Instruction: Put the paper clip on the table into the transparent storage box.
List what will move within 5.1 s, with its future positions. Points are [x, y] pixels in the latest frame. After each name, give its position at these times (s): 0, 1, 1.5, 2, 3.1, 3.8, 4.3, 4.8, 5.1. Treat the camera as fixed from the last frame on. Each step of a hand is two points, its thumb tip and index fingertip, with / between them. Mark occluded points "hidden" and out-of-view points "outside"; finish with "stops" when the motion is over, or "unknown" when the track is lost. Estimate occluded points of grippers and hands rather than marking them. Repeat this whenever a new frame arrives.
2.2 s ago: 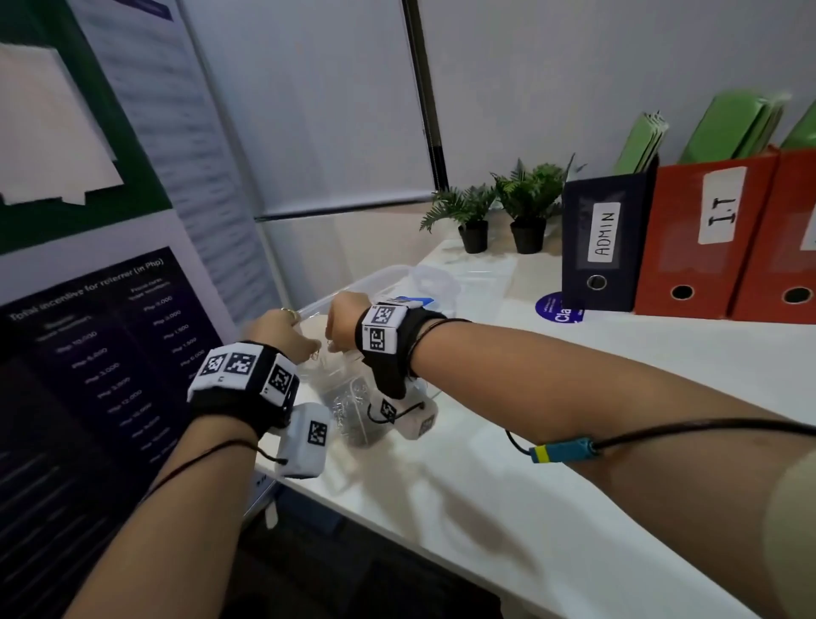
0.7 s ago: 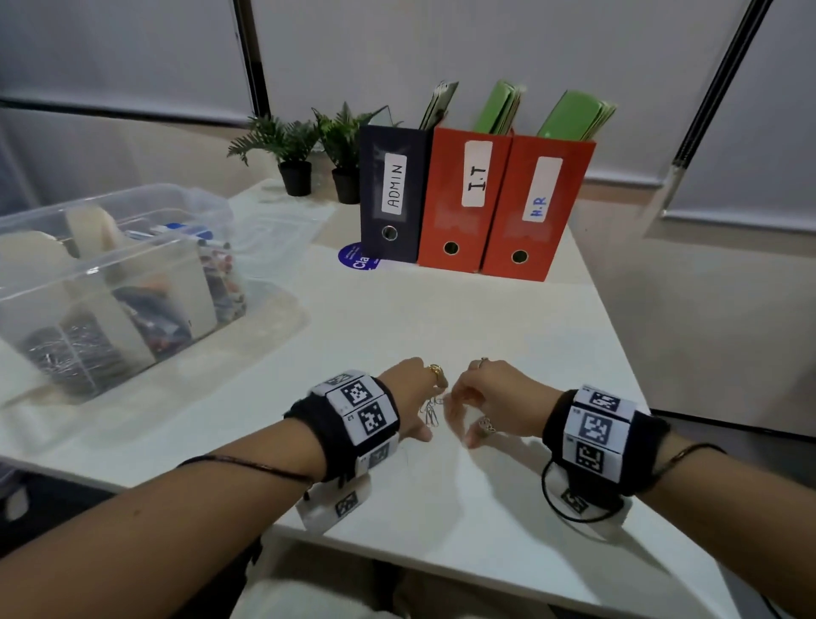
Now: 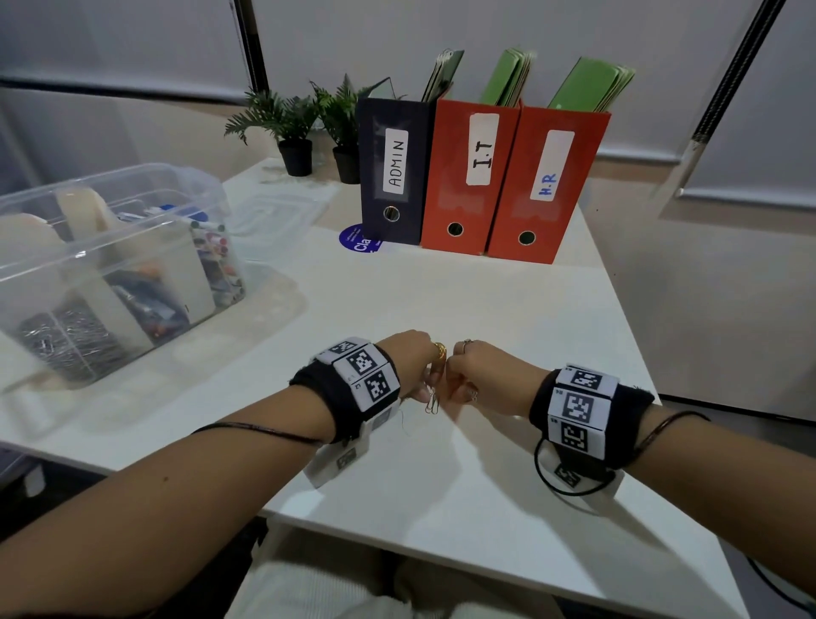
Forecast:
silver paper clip: hidden [500, 422] [500, 422] [500, 422] [500, 422] [500, 422] [493, 415] [513, 412] [521, 419]
left hand: [421, 392]/[429, 379] [399, 353]/[405, 357] [307, 282]/[309, 275] outside [406, 393]/[402, 400] [386, 370]/[399, 373] [383, 352]/[403, 353] [367, 344]/[401, 329] [392, 337]/[408, 347]
right hand: [462, 388]/[449, 394] [493, 381]/[478, 382] [359, 309]/[353, 302] outside [494, 411]/[485, 407] [502, 392]/[489, 395] [509, 405]/[500, 410] [502, 399]/[506, 399] [505, 382]/[471, 372]

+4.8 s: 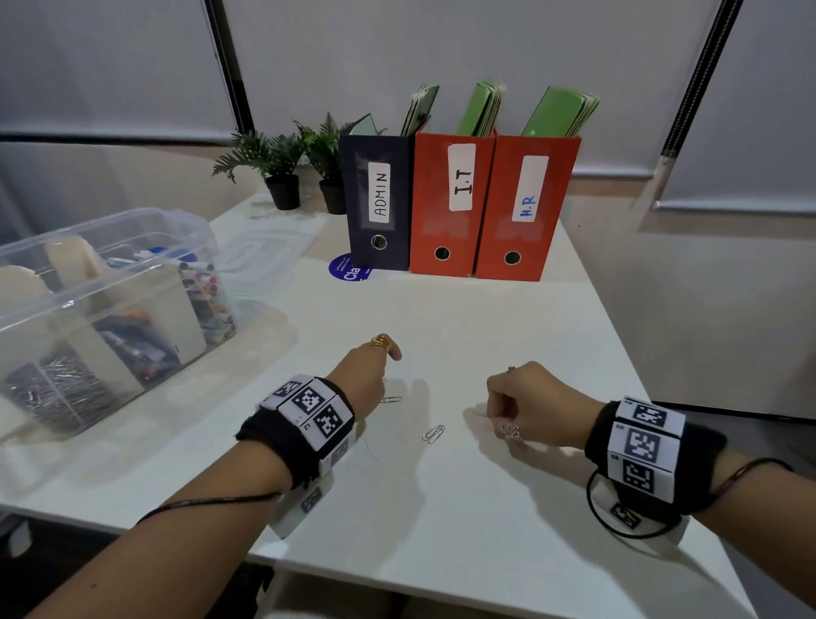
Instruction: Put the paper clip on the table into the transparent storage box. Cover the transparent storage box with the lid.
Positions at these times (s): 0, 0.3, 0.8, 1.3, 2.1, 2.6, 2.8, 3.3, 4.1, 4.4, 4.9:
small bunch of silver paper clips: [433, 434] [433, 434] [433, 434] [433, 434] [442, 432] [404, 381] hidden hidden hidden hidden hidden
left hand: [361, 374]/[393, 356] [385, 365]/[401, 374] [401, 401]/[392, 395] [432, 408]/[434, 398] [432, 422]/[429, 424] [391, 378]/[388, 381] [281, 304]/[286, 314] outside [37, 276]/[55, 272] [50, 277]/[49, 290] [50, 279]/[55, 285]
right hand: [498, 420]/[502, 421] [500, 403]/[466, 395] [501, 443]/[524, 425] [515, 435]/[523, 439] [521, 412]/[499, 416] [481, 383]/[470, 388] [374, 333]/[361, 341] outside [173, 211]/[153, 198] [262, 272]/[263, 267] [260, 288]/[269, 285]

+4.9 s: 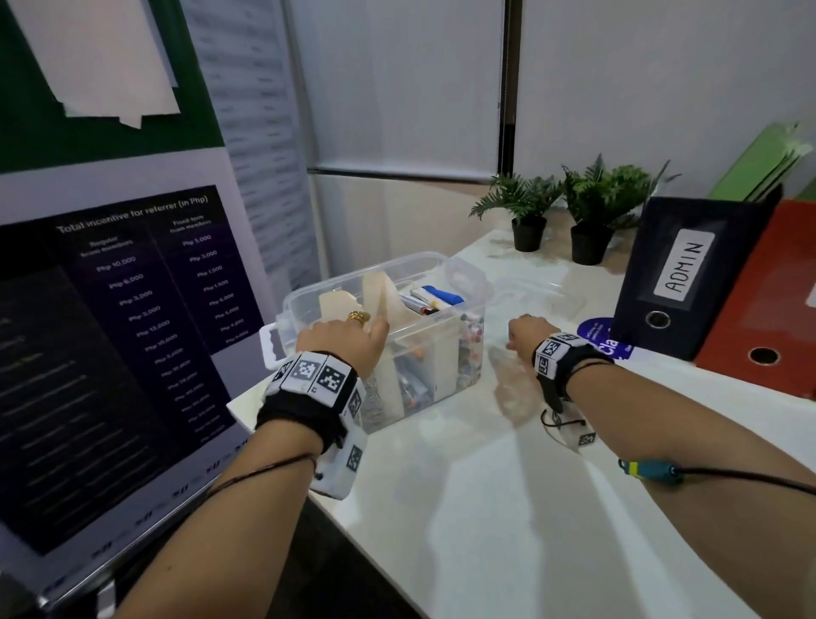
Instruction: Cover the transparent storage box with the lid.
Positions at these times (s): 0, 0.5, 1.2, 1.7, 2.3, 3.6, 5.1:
transparent storage box: [393, 342] [393, 342] [393, 342] [393, 342] [393, 342] [393, 342] [519, 311]
transparent lid with handle: [533, 306] [485, 215] [402, 196] [400, 274] [404, 282] [401, 285] [506, 260]
left hand: [374, 318]/[368, 317] [379, 306]/[368, 280] [319, 237]/[268, 226] [321, 298]/[311, 305] [318, 302]/[298, 301] [320, 343]/[314, 332] [505, 278]/[491, 252]
right hand: [508, 342]/[516, 341] [546, 215]/[535, 206] [516, 227]/[504, 220] [494, 265]/[514, 290] [479, 258]/[489, 251] [460, 265]/[472, 275] [550, 254]/[560, 249]

